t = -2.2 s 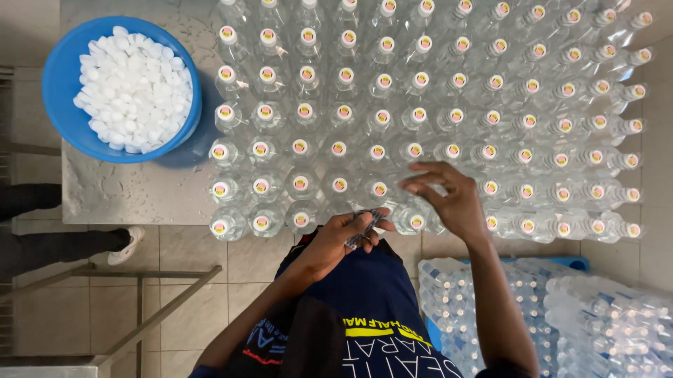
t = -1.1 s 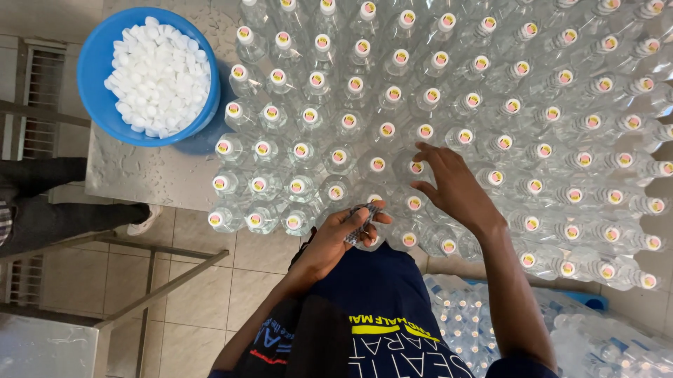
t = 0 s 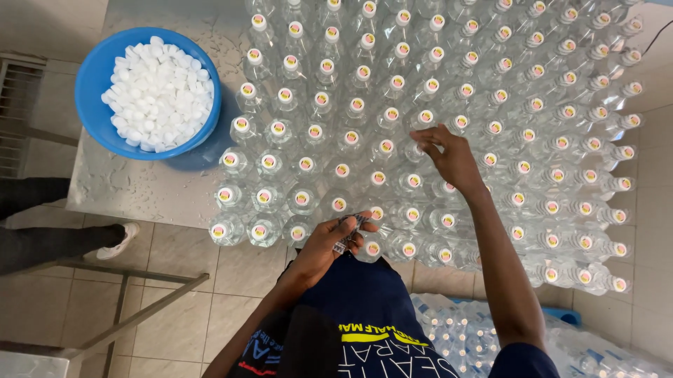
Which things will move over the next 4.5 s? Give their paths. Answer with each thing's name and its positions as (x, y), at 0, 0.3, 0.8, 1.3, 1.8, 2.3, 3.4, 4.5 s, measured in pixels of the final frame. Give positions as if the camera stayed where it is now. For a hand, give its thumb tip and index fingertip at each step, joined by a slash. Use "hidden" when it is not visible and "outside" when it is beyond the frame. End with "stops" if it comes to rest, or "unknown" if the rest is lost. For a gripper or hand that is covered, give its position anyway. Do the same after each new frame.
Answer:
bunch of printed plastic cap seals: (349, 234) (341, 233) (336, 236) (331, 248) (335, 240) (367, 215) (366, 239) (363, 230)
clear plastic cap seal: hidden hidden hidden (336, 231) (389, 175) (429, 113) (415, 155) hidden
clear plastic cap seal: hidden hidden hidden hidden hidden hidden (377, 220) (416, 143)
left hand: (351, 218)/(369, 213) (345, 217)/(362, 212) (338, 220)/(357, 214) (338, 232)/(357, 233) (339, 225)/(362, 223) (362, 195)/(384, 193) (366, 219)/(390, 217) (362, 212)/(382, 206)
right hand: (421, 145)/(412, 135) (429, 157)/(418, 142) (422, 164)/(411, 138) (339, 240)/(339, 216) (396, 180)/(395, 165) (433, 113)/(427, 111) (383, 224)/(375, 196) (423, 143)/(418, 140)

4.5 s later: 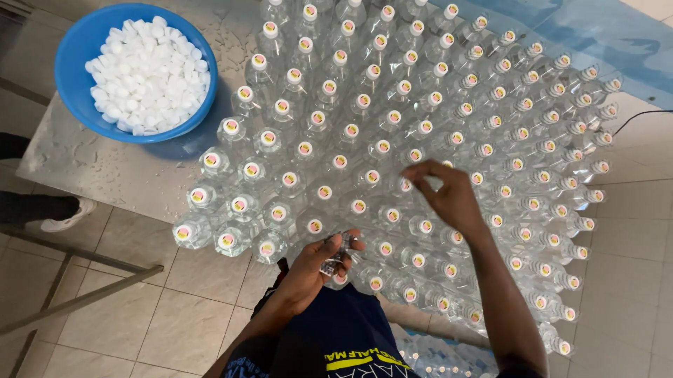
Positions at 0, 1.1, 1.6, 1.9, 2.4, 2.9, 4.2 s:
bunch of printed plastic cap seals: (335, 255) (326, 250) (324, 251) (338, 243) (359, 253) (332, 246) (328, 252)
clear plastic cap seal: (402, 178) (420, 134) (424, 127) hidden hidden hidden hidden
clear plastic cap seal: hidden hidden hidden hidden (369, 230) (430, 95) (435, 98)
left hand: (337, 238)/(358, 234) (325, 232)/(346, 226) (321, 231)/(342, 225) (339, 221)/(360, 216) (361, 231)/(381, 239) (328, 229)/(350, 224) (323, 232)/(350, 225)
right hand: (409, 180)/(404, 177) (422, 134)/(426, 129) (421, 139)/(427, 127) (402, 161)/(412, 141) (370, 234)/(369, 219) (435, 100)/(431, 92) (437, 113)/(438, 99)

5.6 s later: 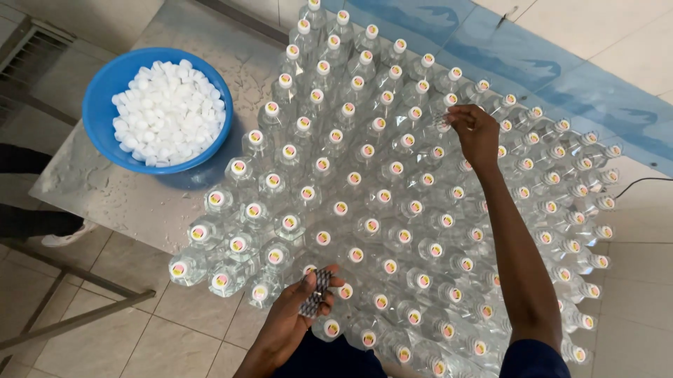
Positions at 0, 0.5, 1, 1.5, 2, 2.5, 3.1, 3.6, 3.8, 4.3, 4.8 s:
bunch of printed plastic cap seals: (316, 293) (310, 286) (307, 292) (301, 296) (308, 295) (332, 312) (291, 298) (297, 288) (302, 288) (296, 291) (323, 276)
clear plastic cap seal: hidden hidden hidden hidden hidden (343, 295) (451, 86) (453, 96) (452, 95) (449, 95) hidden
left hand: (311, 273)/(334, 268) (307, 269)/(329, 261) (302, 273)/(326, 267) (296, 278)/(322, 270) (303, 275)/(333, 268) (335, 284)/(358, 293) (285, 280)/(308, 269) (291, 271)/(313, 263) (296, 269)/(316, 263) (290, 272)/(313, 264) (320, 259)/(344, 253)
right hand: (449, 118)/(449, 112) (442, 127)/(448, 113) (439, 130)/(445, 123) (438, 132)/(434, 115) (389, 201)/(390, 178) (350, 285)/(342, 263) (458, 83)/(458, 73) (457, 103)/(455, 91) (452, 98)/(455, 79) (449, 106)/(444, 91) (396, 164)/(388, 148)

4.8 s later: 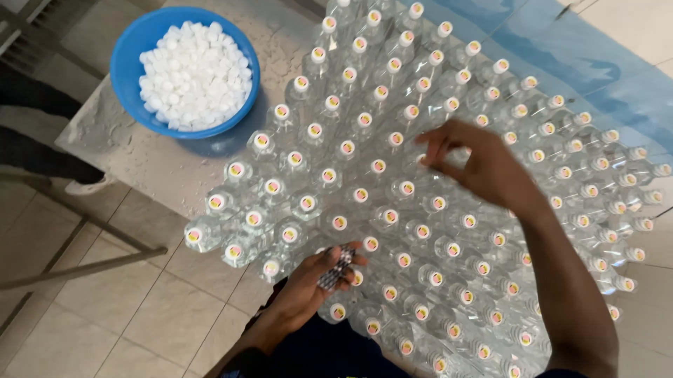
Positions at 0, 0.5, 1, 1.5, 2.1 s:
bunch of printed plastic cap seals: (336, 269) (369, 278) (326, 276) (362, 275) (360, 278)
clear plastic cap seal: hidden (385, 255) (509, 56) (503, 70) (503, 67)
left hand: (336, 251)/(360, 248) (376, 256)/(394, 267) (324, 254)/(346, 250) (364, 253)/(384, 252) (358, 258)/(376, 256)
right hand: (429, 164)/(423, 146) (392, 248)/(382, 228) (529, 54)/(512, 46) (503, 70)/(507, 59) (523, 59)/(514, 53)

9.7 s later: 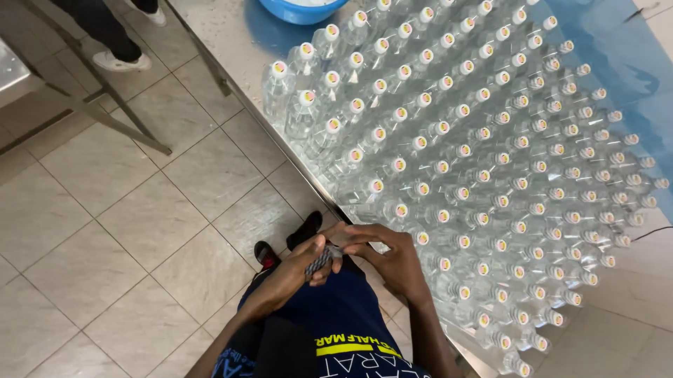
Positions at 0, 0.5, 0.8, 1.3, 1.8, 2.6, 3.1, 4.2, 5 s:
bunch of printed plastic cap seals: (323, 260) (330, 245) (313, 234) (274, 197) (278, 204) (324, 219) (322, 198) (307, 190) (286, 194)
clear plastic cap seal: (339, 248) (377, 215) (370, 219) (363, 214) (362, 212) hidden hidden hidden hidden
clear plastic cap seal: hidden hidden hidden hidden hidden (355, 209) (399, 174) (383, 184) hidden
left hand: (321, 236)/(342, 226) (333, 221)/(350, 213) (315, 211)/(330, 204) (286, 173)/(308, 183) (296, 186)/(319, 195) (349, 203)/(364, 210) (341, 180)/(356, 184) (326, 171)/(341, 179) (314, 173)/(333, 184)
right hand: (345, 250)/(346, 227) (381, 211)/(375, 198) (379, 225)/(369, 216) (364, 223)/(363, 208) (357, 229)/(362, 200) (355, 213)/(389, 191) (407, 176)/(405, 166) (380, 195)/(382, 180) (294, 183)/(315, 164)

